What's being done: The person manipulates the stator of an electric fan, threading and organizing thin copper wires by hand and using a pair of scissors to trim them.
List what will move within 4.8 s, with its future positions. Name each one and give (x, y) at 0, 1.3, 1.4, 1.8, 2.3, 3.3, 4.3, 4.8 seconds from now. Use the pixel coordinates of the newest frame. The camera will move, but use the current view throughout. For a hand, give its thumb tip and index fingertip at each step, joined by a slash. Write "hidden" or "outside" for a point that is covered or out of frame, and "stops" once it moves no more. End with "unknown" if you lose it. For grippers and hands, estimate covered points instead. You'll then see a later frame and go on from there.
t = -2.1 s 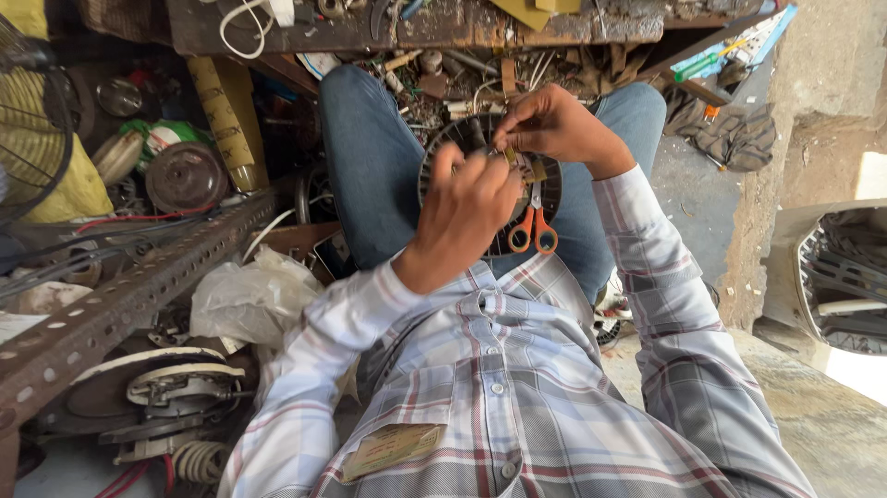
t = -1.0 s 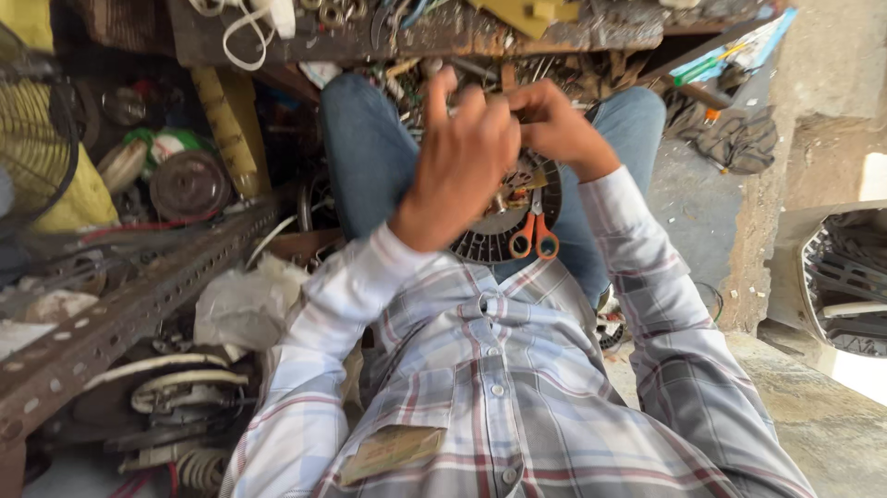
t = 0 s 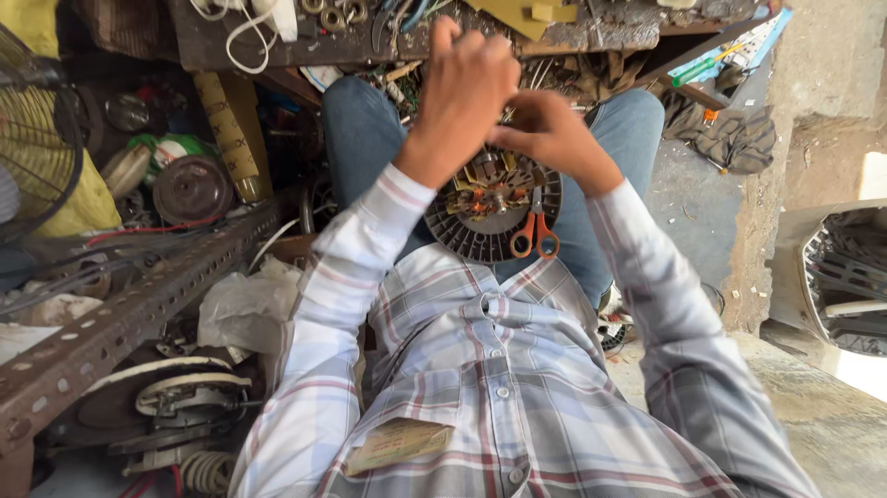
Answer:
fan stator with metal shaft: (492, 191) (500, 190) (512, 188) (492, 191) (491, 187) (495, 187) (493, 184) (484, 186)
thin copper wire: (504, 116) (517, 121) (514, 131) (408, 197) (472, 120) (468, 123) (381, 171) (468, 140)
left hand: (509, 68)/(501, 78) (510, 109)/(505, 111) (506, 143)/(503, 150) (506, 267)/(493, 260) (472, 92)/(459, 100) (467, 104)/(453, 110) (474, 234)/(466, 233) (469, 123)/(451, 119)
right hand: (499, 140)/(507, 124) (500, 133)/(495, 123) (502, 144)/(495, 139) (526, 195)/(519, 189) (524, 179)/(528, 181) (515, 146)/(529, 114) (505, 227)/(500, 195) (515, 182)/(522, 175)

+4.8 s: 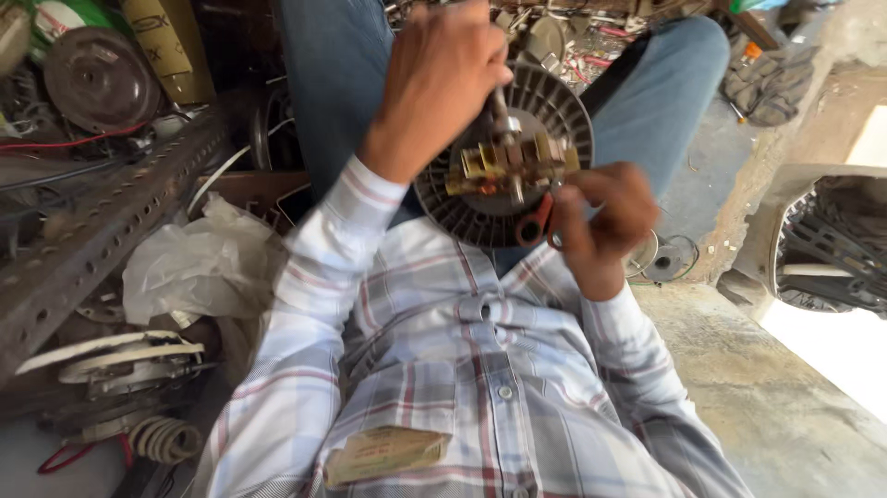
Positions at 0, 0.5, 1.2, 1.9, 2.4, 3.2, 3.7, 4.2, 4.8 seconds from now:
fan stator with metal shaft: (511, 163) (518, 165) (509, 139) (513, 156) (532, 196) (537, 274) (542, 317) stops
gray ribbed plastic spool: (504, 158) (504, 158) (504, 158) (504, 158) (504, 158) (504, 158) (504, 158) (522, 215) (526, 234)
thin copper wire: (502, 94) (499, 102) (508, 113) (511, 113) (516, 124) (509, 122) (495, 105) (491, 132) (468, 114)
left hand: (509, 69)/(486, 58) (494, 80)/(477, 80) (500, 84)/(484, 79) (504, 79)/(489, 74) (513, 88)/(493, 85) (514, 100)/(489, 101) (496, 84)/(475, 95) (492, 123)/(470, 136) (497, 122)/(477, 133)
right hand: (555, 178)/(567, 172) (529, 204)/(535, 205) (584, 212)/(602, 189) (553, 207)/(559, 186) (571, 224)/(579, 187) (572, 196)/(573, 166) (653, 130)/(608, 104) (591, 159)/(580, 131) (595, 169)/(589, 138)

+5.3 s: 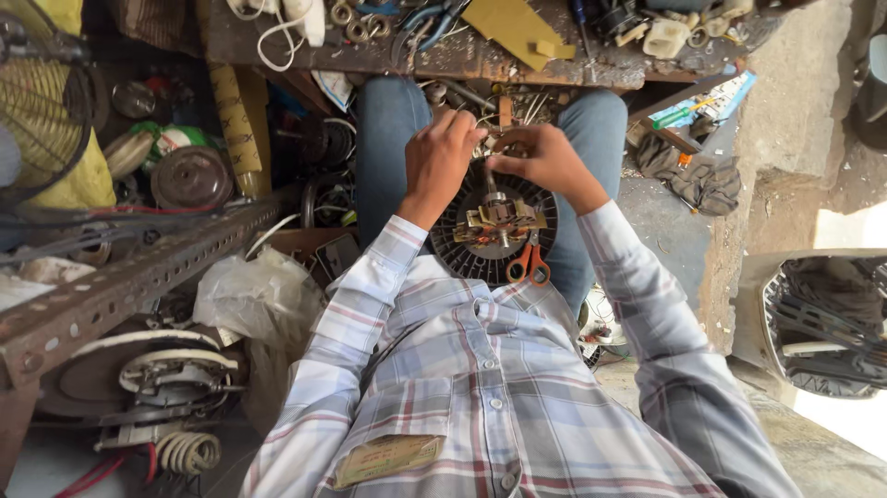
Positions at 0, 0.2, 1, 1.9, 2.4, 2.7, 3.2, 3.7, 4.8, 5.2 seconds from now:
fan stator with metal shaft: (499, 220) (503, 218) (507, 226) (505, 214) (502, 217) (503, 217) (517, 216) (507, 212) stops
thin copper wire: (486, 142) (497, 139) (487, 261) (508, 240) (490, 190) (500, 143) (493, 157) (486, 169) (527, 243) (521, 183)
left hand: (484, 130)/(465, 135) (501, 127)/(482, 128) (485, 282)/(476, 281) (512, 258)/(502, 260) (493, 178)/(481, 176) (494, 161)/(481, 156) (495, 180)/(483, 171) (487, 161)/(473, 154) (527, 244)/(521, 239) (525, 258)/(522, 215)
right hand: (497, 164)/(502, 157) (494, 166)/(492, 162) (512, 263)/(505, 235) (519, 198)/(499, 194) (500, 264)/(503, 229) (511, 151)/(519, 155) (492, 228)/(525, 175) (499, 222)/(520, 180) (528, 238)/(530, 227) (525, 178)/(527, 171)

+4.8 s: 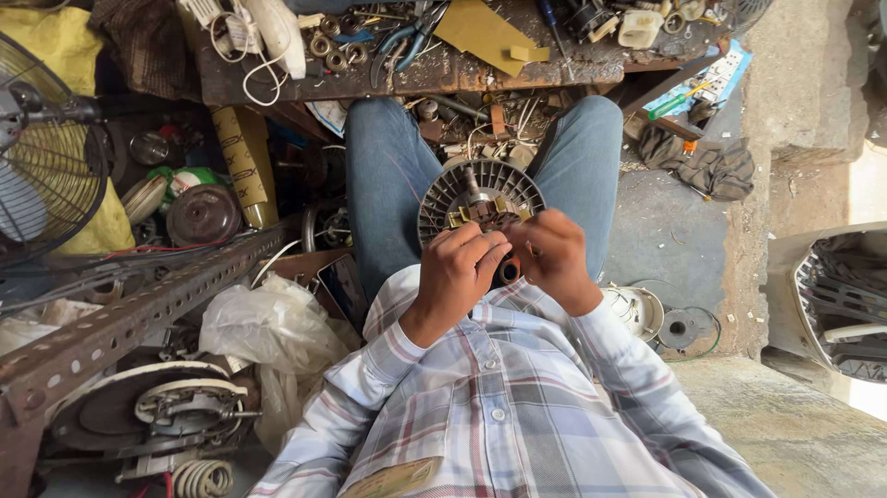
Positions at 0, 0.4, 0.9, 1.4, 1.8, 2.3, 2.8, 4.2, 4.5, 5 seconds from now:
fan stator with metal shaft: (485, 216) (486, 215) (491, 216) (484, 219) (481, 221) (484, 218) (486, 217) (504, 213) (480, 223) (482, 216)
thin copper wire: (509, 245) (498, 186) (511, 177) (394, 192) (388, 204) (465, 193) (486, 165) (486, 181) (390, 209) (460, 176)
left hand: (507, 245)/(502, 241) (508, 260)/(500, 217) (519, 266)/(511, 221) (505, 281)/(498, 246) (496, 316)/(485, 305) (465, 180)/(446, 174) (489, 148)/(472, 153) (495, 211)/(488, 224) (491, 303)/(482, 289) (456, 163)/(448, 158)
right hand: (512, 240)/(510, 229) (501, 181)/(503, 173) (518, 175)/(515, 166) (497, 184)/(495, 174) (510, 188)/(503, 182) (488, 263)/(487, 229) (480, 180)/(477, 173) (490, 180)/(484, 176) (505, 234)/(500, 222) (495, 233)/(527, 228)

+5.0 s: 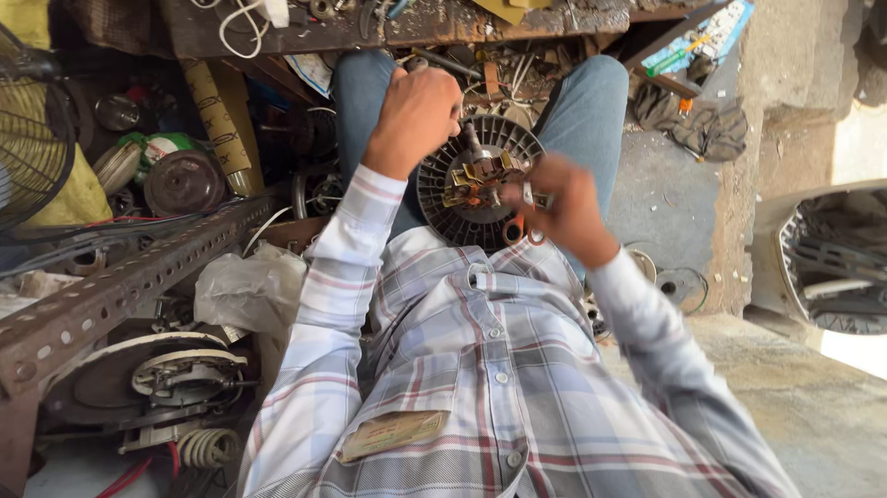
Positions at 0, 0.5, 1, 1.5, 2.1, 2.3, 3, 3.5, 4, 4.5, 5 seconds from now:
fan stator with metal shaft: (486, 180) (488, 181) (489, 181) (509, 179) (491, 181) (489, 186) (485, 183) (488, 182) (490, 175) (492, 168) (494, 196)
thin copper wire: (462, 138) (499, 209) (467, 160) (493, 135) (474, 199) (448, 150) (391, 174) (474, 138) (462, 134) (403, 115) (372, 143)
left hand: (457, 124)/(449, 118) (502, 227)/(494, 232) (470, 146)/(460, 146) (506, 163)/(494, 169) (470, 195)/(466, 205) (450, 130)/(435, 132) (491, 254)/(487, 243) (479, 126)/(464, 124) (467, 125)/(446, 117) (504, 151)/(485, 166) (471, 211)/(457, 217)
right hand: (501, 198)/(534, 192) (503, 154)/(495, 147) (494, 227)/(495, 193) (494, 141)/(504, 138) (497, 228)/(493, 201) (494, 234)/(491, 204) (508, 155)/(506, 138) (494, 229)/(492, 197) (495, 221)/(492, 190) (488, 143)/(481, 139) (501, 225)/(501, 198)

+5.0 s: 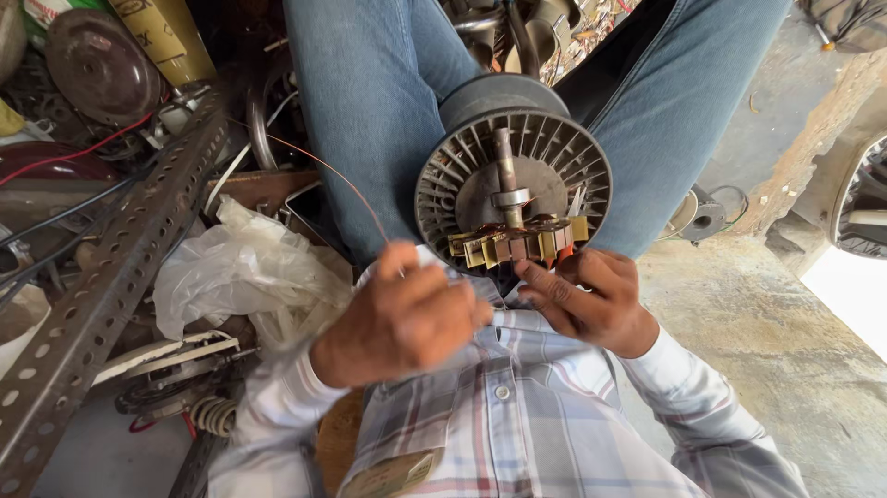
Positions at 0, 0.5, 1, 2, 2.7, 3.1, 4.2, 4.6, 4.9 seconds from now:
fan stator with metal shaft: (517, 242) (522, 235) (518, 233) (510, 238) (510, 237) (511, 239) (516, 216) (514, 241) (512, 233)
thin copper wire: (346, 183) (341, 111) (488, 256) (508, 164) (508, 161) (509, 169) (527, 293) (496, 311) (492, 177)
left hand: (483, 305)/(464, 309) (486, 256)/(469, 261) (484, 243)/(461, 247) (514, 143)/(491, 137) (513, 142)/(491, 140) (515, 148)/(492, 144) (540, 320)/(539, 296) (492, 323)/(473, 322) (500, 161)/(477, 154)
right hand: (520, 295)/(525, 270) (515, 297)/(520, 267) (511, 293)/(519, 265) (518, 270)/(518, 219) (547, 260)/(540, 218) (545, 257)/(542, 224) (567, 204)/(552, 197) (519, 279)/(518, 273) (505, 292)/(513, 265)

